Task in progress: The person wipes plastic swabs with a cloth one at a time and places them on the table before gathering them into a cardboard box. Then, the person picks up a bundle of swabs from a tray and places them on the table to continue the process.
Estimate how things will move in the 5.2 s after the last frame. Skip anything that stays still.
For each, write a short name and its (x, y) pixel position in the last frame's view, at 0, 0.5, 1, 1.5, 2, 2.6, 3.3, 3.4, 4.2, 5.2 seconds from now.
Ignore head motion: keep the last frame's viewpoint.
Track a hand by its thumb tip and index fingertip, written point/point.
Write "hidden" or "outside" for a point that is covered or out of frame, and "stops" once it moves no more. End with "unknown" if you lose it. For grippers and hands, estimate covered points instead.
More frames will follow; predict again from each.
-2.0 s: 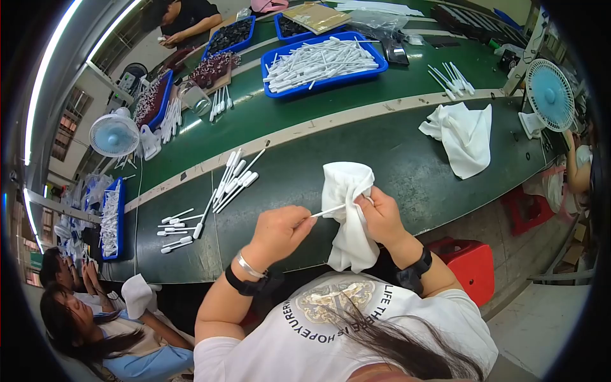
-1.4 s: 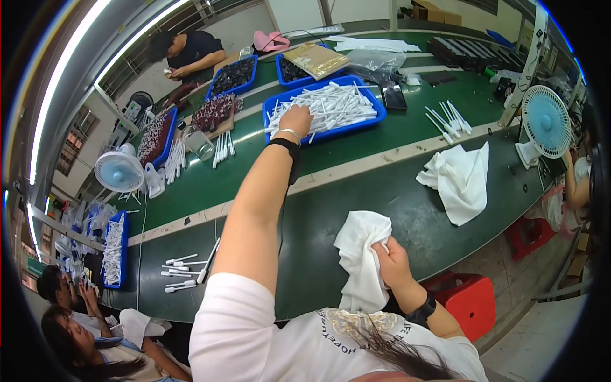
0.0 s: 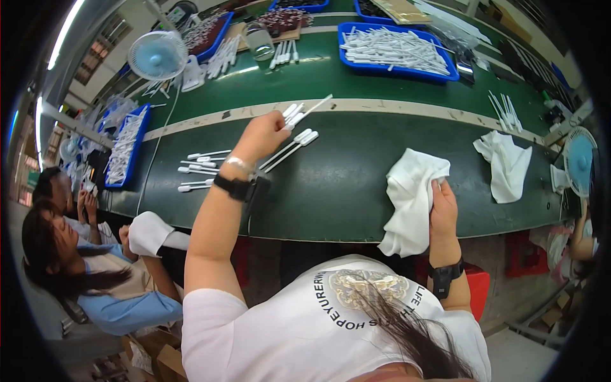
white wiping cloth: (412, 201) (387, 198) (378, 203) (380, 203) (377, 210) (382, 210) (377, 195) (380, 195) (370, 216) (372, 215)
white plastic swab: (307, 112) (332, 167) (375, 184) (393, 187) (393, 189) (378, 209) (386, 178) (390, 172) (351, 186) (340, 176)
left hand: (285, 132)/(285, 123) (331, 193)/(338, 195) (365, 209)/(367, 210) (372, 208)/(376, 198) (369, 214)/(370, 206) (364, 217)/(363, 212) (366, 201)/(370, 197) (365, 197)/(368, 193) (357, 186)/(364, 191) (340, 167)/(343, 178)
right hand: (435, 179)/(426, 167) (418, 182)/(409, 168) (389, 199)/(378, 188) (380, 205)/(376, 196) (378, 198)/(374, 189) (395, 193)/(389, 181) (381, 189)/(372, 178) (382, 189)/(373, 179) (372, 205)/(363, 195) (381, 188)/(371, 191)

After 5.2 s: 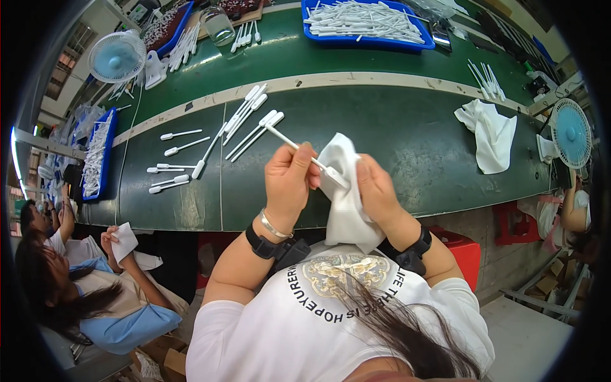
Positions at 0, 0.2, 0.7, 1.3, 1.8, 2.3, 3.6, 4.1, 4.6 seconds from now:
white wiping cloth: (347, 196) (338, 205) (339, 200) (363, 192) (359, 178) (361, 179) (383, 170) (341, 186) (338, 185)
white plastic swab: (307, 157) (309, 156) (311, 147) (349, 118) hidden hidden hidden hidden hidden
white plastic swab: hidden hidden hidden hidden hidden hidden (307, 158) (346, 159) (344, 166)
left hand: (306, 147)/(310, 159) (309, 149)/(311, 162) (315, 146)/(313, 158) (361, 129)/(359, 128) (374, 31)/(376, 27) (321, 45)/(322, 46) (289, 183)/(299, 178) (314, 186)/(313, 182) (331, 200)/(332, 199)
right hand: (355, 166)/(344, 169) (339, 181)/(331, 181) (338, 178)/(333, 167) (376, 151)/(360, 149) (367, 157)/(355, 151) (372, 159)/(363, 152) (410, 138)/(391, 128) (363, 157)/(348, 145) (343, 179)/(335, 161)

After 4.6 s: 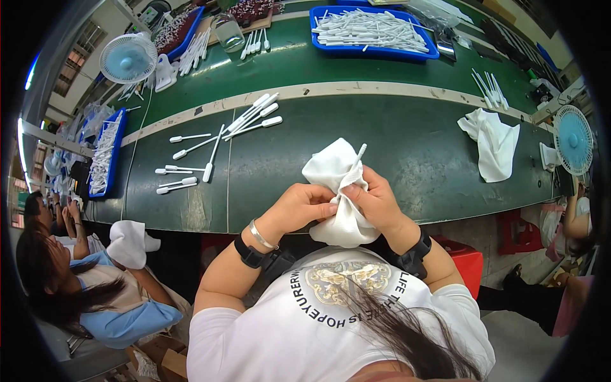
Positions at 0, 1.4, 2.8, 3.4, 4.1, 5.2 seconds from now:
white wiping cloth: (342, 192) (352, 177) (365, 190) (368, 179) (345, 212) (347, 218)
white plastic swab: (348, 174) (337, 162) (343, 206) (320, 153) (337, 154) (342, 173)
left hand: (335, 206)/(336, 205) (335, 182)/(339, 182) (328, 212)/(337, 220) (308, 186)/(315, 188) (329, 155)/(331, 153) (331, 175)/(331, 172)
right hand: (347, 185)/(339, 168) (370, 163)/(354, 154) (374, 175)/(368, 160) (390, 161)/(380, 151) (353, 167)/(347, 161) (352, 175)/(342, 176)

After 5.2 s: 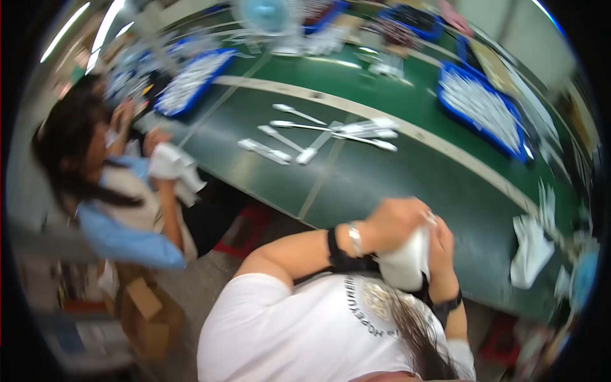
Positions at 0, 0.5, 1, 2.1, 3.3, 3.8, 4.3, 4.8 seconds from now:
white wiping cloth: (408, 258) (447, 244) (435, 217) (414, 238) (414, 213) (425, 223) (430, 226) (442, 233)
white plastic swab: (427, 221) (391, 179) (399, 181) (407, 187) (421, 201) (422, 217) (415, 222) (465, 100)
left hand: (423, 218)/(422, 215) (393, 171)/(401, 184) (403, 177)/(406, 194) (414, 200)/(415, 206) (416, 214)/(418, 214) (406, 225)/(409, 224) (398, 225)/(400, 218) (467, 110)/(463, 104)
right hand: (431, 225)/(422, 222) (486, 222)/(472, 210) (471, 200)/(459, 185) (433, 208)/(429, 200) (434, 202)/(426, 195) (448, 204)/(438, 199) (450, 218)/(448, 214) (465, 231)/(461, 231)

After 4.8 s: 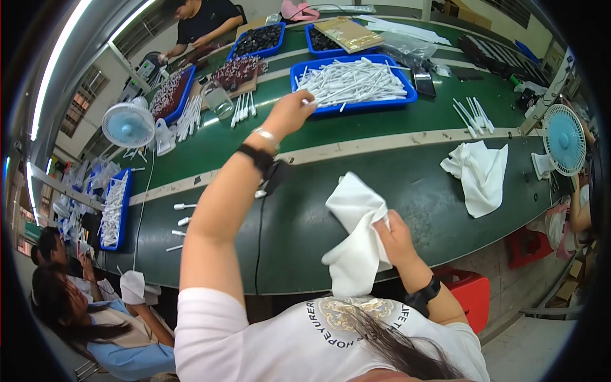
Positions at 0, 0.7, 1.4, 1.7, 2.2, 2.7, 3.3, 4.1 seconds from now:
white wiping cloth: (357, 234) (360, 230) (363, 232) (369, 230) (314, 246) (320, 252) stops
white plastic swab: hidden hidden (257, 167) (226, 142) (314, 226) (324, 232) (313, 231) (331, 238)
left hand: (315, 108)/(311, 102) (295, 114)/(295, 114) (254, 167)/(258, 160) (229, 156)/(228, 148) (304, 252)/(302, 244) (318, 264)/(324, 258) (310, 261)/(316, 260) (315, 271)/(324, 264)
right hand: (379, 218)/(378, 219) (378, 217)/(377, 215) (383, 213)/(379, 211) (394, 207)/(385, 200) (327, 236)/(319, 224) (323, 246)/(318, 233) (318, 257)/(317, 247) (324, 248)/(322, 242)

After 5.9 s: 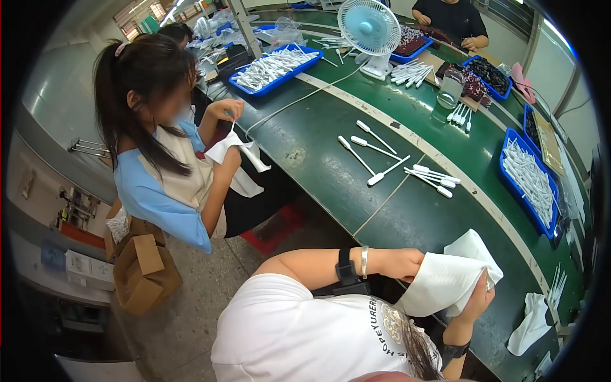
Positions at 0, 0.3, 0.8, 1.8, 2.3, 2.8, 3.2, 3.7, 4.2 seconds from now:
white wiping cloth: (451, 275) (443, 281) (455, 280) (434, 284) (431, 291) (447, 285) (439, 285) (452, 294) (467, 295)
white plastic swab: hidden (433, 267) (436, 252) (452, 248) (439, 246) (434, 236) (441, 248) (468, 248) (538, 169)
left hand: (427, 274)/(430, 280) (414, 260)/(416, 252) (416, 248)/(413, 264) (456, 245)/(455, 249) (445, 254)/(446, 260) (437, 230)/(436, 244) (449, 258)/(447, 259) (467, 265)/(470, 265) (531, 177)/(525, 176)
right hand: (483, 270)/(480, 261) (461, 279)/(459, 275) (486, 278)/(485, 263) (453, 270)/(452, 264) (450, 281)/(447, 269) (471, 276)/(465, 267) (454, 266)/(445, 264) (476, 272)/(468, 264) (481, 293)/(479, 290)

